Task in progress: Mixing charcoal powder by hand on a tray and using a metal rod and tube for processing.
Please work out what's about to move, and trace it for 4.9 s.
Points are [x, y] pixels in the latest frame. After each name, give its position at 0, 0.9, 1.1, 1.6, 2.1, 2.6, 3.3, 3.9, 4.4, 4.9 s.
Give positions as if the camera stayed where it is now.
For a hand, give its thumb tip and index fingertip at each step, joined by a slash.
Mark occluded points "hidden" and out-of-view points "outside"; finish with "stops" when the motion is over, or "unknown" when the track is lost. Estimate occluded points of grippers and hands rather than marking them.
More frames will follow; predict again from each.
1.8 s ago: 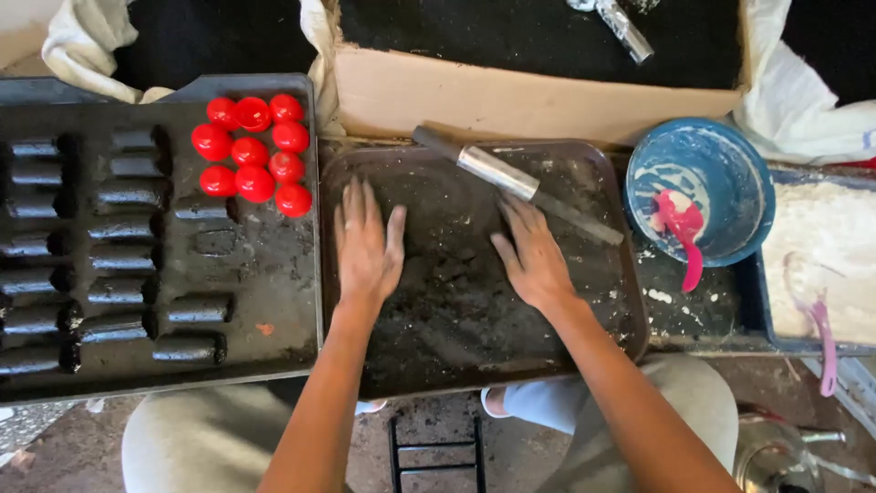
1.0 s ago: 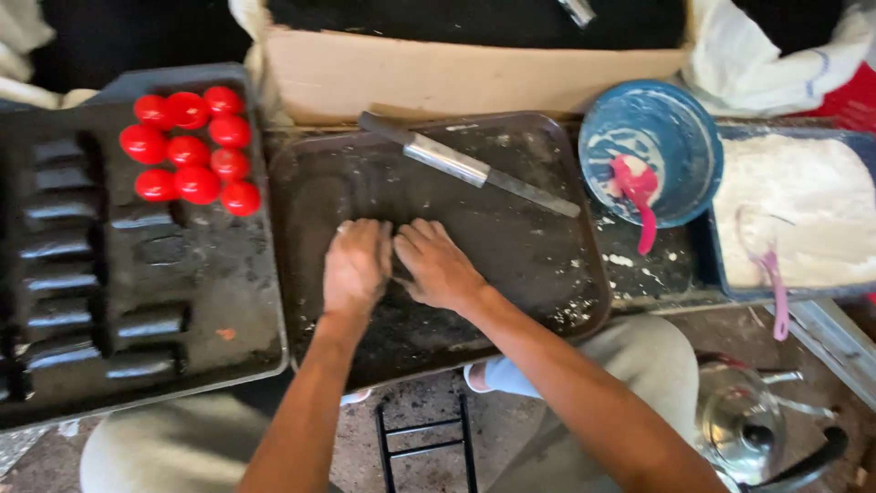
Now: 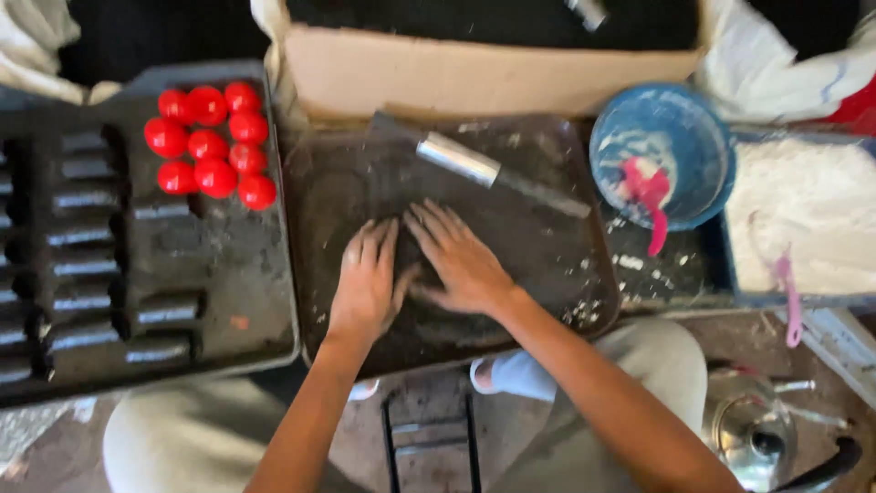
black charcoal mixture: [407, 260] [389, 251] [373, 254] [351, 261] [358, 260] [358, 254] [360, 263] [395, 241] [390, 208] [394, 218]
left hand: [418, 270]/[395, 222] [376, 199]/[369, 174] [363, 204]/[365, 185] [345, 198]/[334, 171] [344, 202]/[332, 180] [337, 184]/[319, 171] [341, 196]/[319, 178] [364, 208]/[317, 174] [384, 178]/[375, 186] [380, 182]/[375, 219]
right hand: [417, 293]/[405, 220] [376, 360]/[392, 254] [322, 346]/[349, 252] [330, 344]/[337, 246] [357, 280]/[351, 244] [348, 303]/[355, 239] [358, 301]/[358, 247] [411, 222]/[441, 170] [397, 216]/[398, 194] [400, 217]/[398, 211]

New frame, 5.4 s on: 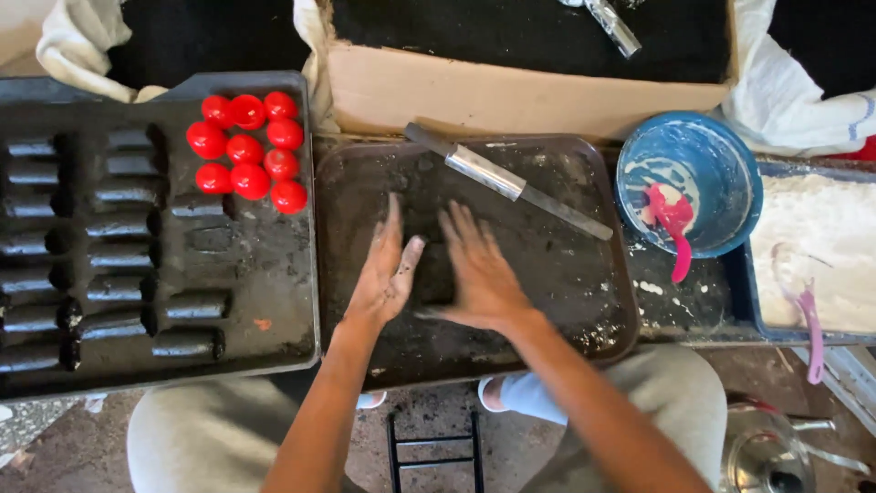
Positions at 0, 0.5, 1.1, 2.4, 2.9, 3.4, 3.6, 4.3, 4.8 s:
black charcoal mixture: [431, 260] [399, 249] [433, 265] [433, 263] [444, 260] [441, 259] [437, 264] [425, 264] [412, 265]
left hand: [415, 246]/[395, 202] [402, 231]/[403, 216] [403, 235]/[381, 208] [418, 227]/[416, 259] [416, 228]/[410, 247] [413, 226]/[412, 245] [407, 222]/[408, 218] [428, 260]/[417, 221] [411, 249]/[412, 217]
right hand: [424, 317]/[438, 213] [400, 263]/[399, 238] [455, 308]/[452, 249] [430, 283]/[438, 260] [552, 179]/[570, 171] [528, 184]/[525, 180] [511, 180]/[511, 175] [403, 300]/[412, 255] [395, 285]/[412, 267]

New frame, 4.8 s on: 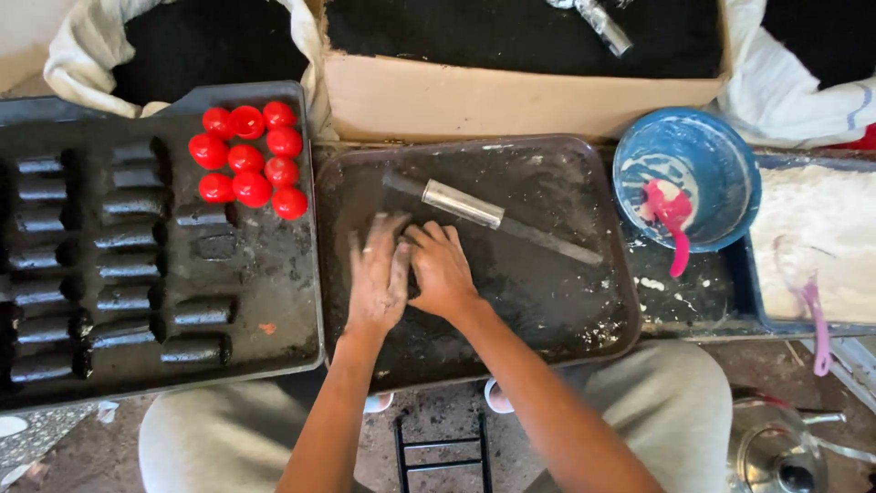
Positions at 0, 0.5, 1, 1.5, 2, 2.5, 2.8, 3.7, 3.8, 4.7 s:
black charcoal mixture: [409, 263] [436, 267] [421, 254] [430, 282] [428, 275] [423, 295] [420, 276] [451, 295] [454, 296] [424, 267]
left hand: [407, 247]/[407, 216] [396, 200]/[357, 171] [409, 214]/[396, 193] [428, 255]/[421, 259] [415, 237]/[416, 263] [412, 262]/[411, 230] [421, 252]/[393, 216] [410, 382]/[416, 268] [416, 384]/[419, 266] [405, 299]/[410, 255]
right hand: [393, 283]/[410, 265] [474, 289]/[483, 234] [425, 254]/[437, 213] [432, 317]/[429, 260] [425, 286]/[432, 276] [409, 354]/[417, 253] [411, 317]/[419, 244] [536, 363]/[512, 273] [517, 369]/[494, 277] [438, 285]/[429, 237]

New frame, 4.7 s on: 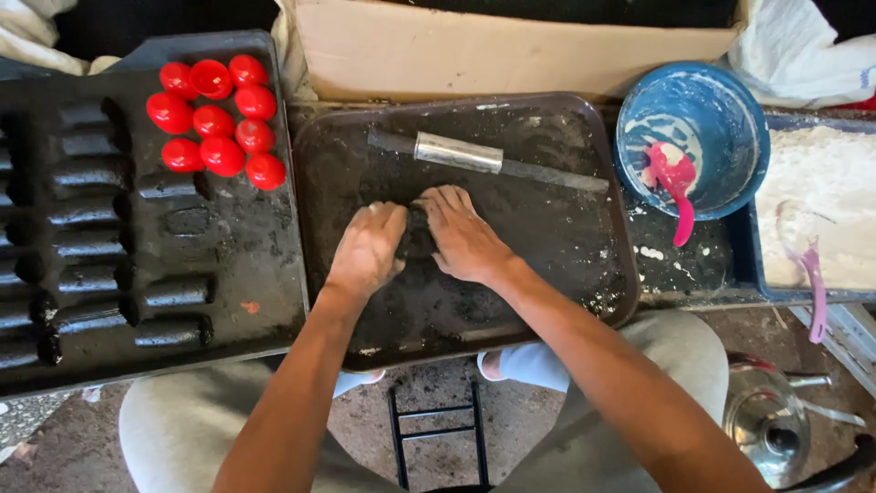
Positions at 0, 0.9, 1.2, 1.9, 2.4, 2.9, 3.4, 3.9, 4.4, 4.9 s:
black charcoal mixture: [416, 237] [431, 230] [410, 237] [402, 240] [439, 258] [416, 243] [403, 233] [476, 248] [483, 240] [490, 230]
left hand: [396, 271]/[401, 225] [397, 201]/[390, 173] [411, 217]/[407, 180] [417, 223]/[413, 189] [411, 231]/[405, 197] [416, 227]/[406, 183] [402, 213]/[397, 185] [469, 270]/[403, 185] [465, 241]/[465, 212] [473, 219]/[470, 188]
right hand: [431, 256]/[421, 205] [421, 277]/[453, 193] [392, 286]/[407, 203] [393, 262]/[392, 215] [463, 336]/[457, 225] [411, 280]/[406, 211] [387, 245]/[392, 200] [498, 278]/[525, 207] [493, 263]/[504, 202] [494, 262]/[516, 193]

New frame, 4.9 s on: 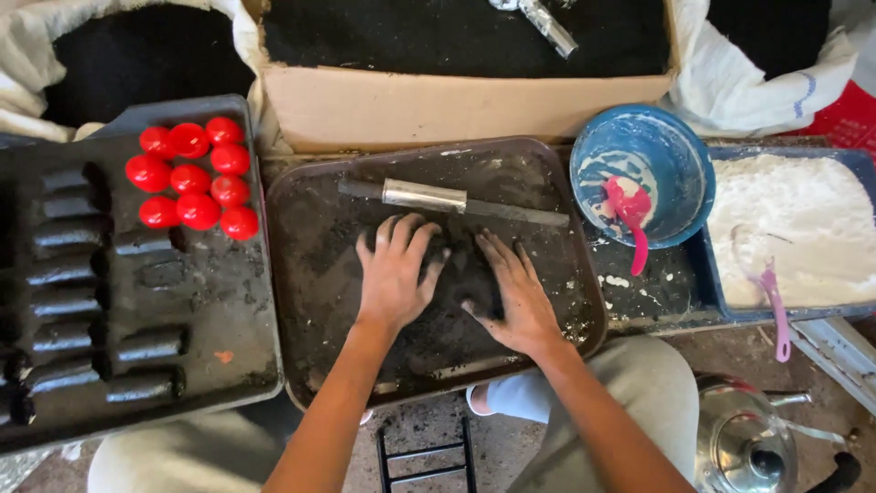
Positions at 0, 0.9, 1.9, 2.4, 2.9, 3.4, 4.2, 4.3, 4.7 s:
black charcoal mixture: [454, 271] [381, 260] [384, 274] [378, 274] [395, 297] [404, 280] [392, 300] [411, 299] [401, 273]
left hand: [439, 261]/[434, 232] [371, 230]/[369, 221] [369, 247]/[381, 210] [369, 259]/[356, 232] [366, 282]/[349, 238] [403, 273]/[394, 234] [368, 295]/[338, 252] [341, 303]/[316, 261] [365, 226]/[349, 195]
right hand: [460, 302]/[475, 236] [364, 264]/[381, 239] [368, 312]/[394, 222] [376, 283]/[369, 246] [419, 343]/[406, 271] [397, 314]/[405, 240] [417, 331]/[396, 255] [454, 346]/[453, 263] [402, 306]/[420, 223]

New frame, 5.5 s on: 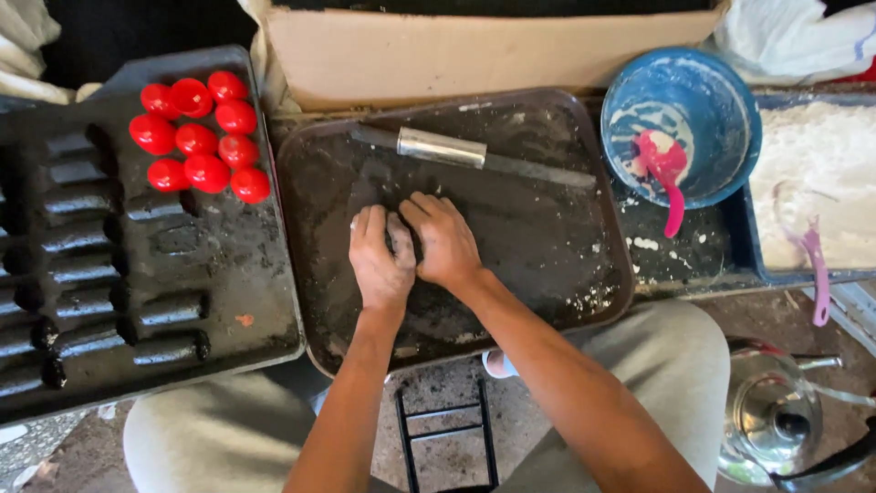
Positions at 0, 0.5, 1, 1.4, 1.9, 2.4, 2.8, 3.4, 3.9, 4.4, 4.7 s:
black charcoal mixture: [413, 241] [424, 262] [414, 238] [403, 238] [417, 265] [452, 261] [457, 254] [432, 273] [392, 244] [386, 237] [417, 275]
left hand: [390, 218]/[393, 231] [396, 247]/[394, 216] [416, 229]/[410, 189] [409, 232]/[388, 195] [408, 285]/[371, 244] [452, 267]/[448, 225] [452, 235]/[444, 231] [384, 254]/[347, 207] [376, 221]/[366, 203] [370, 219]/[373, 209] [410, 275]/[382, 219]
right hand: [418, 250]/[404, 224] [447, 307]/[435, 229] [405, 272]/[419, 196] [396, 236]/[395, 225] [447, 310]/[434, 230] [444, 303]/[461, 217] [439, 299]/[465, 217] [447, 352]/[445, 237] [402, 268]/[389, 202] [401, 256]/[386, 219] [436, 325]/[419, 243]

